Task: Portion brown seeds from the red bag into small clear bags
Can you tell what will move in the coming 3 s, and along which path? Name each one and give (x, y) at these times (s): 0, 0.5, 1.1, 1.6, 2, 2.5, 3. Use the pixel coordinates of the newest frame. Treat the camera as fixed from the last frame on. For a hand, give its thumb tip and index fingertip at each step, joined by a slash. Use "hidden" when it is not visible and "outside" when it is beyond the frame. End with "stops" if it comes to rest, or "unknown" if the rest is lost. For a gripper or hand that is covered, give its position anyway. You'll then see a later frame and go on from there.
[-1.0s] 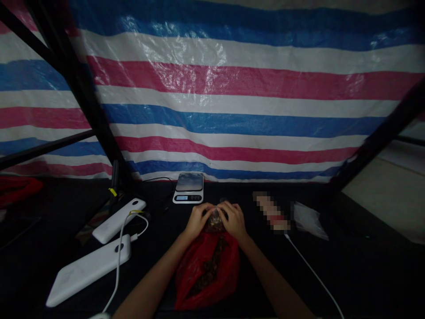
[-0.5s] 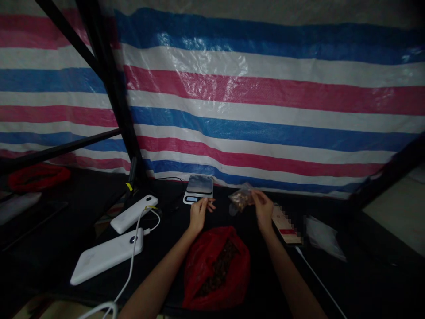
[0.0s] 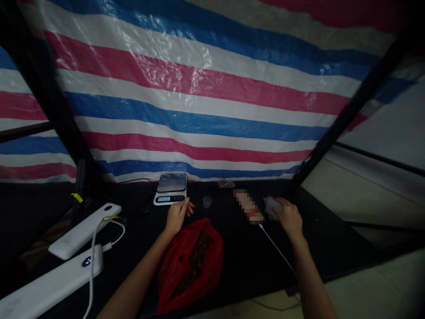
small empty clear bag: hidden (275, 211) (277, 198) (182, 199) (188, 196) (182, 197) (182, 186)
left hand: (189, 200)/(195, 206) (187, 200)/(193, 206) (191, 208)/(193, 210) (193, 211)/(191, 211) (194, 209)/(196, 207) (189, 203)/(188, 207) (172, 194)/(171, 199)
right hand: (272, 208)/(272, 201) (283, 224)/(279, 218) (276, 204)/(277, 202) (197, 207)/(191, 199) (206, 203)/(198, 194) unknown

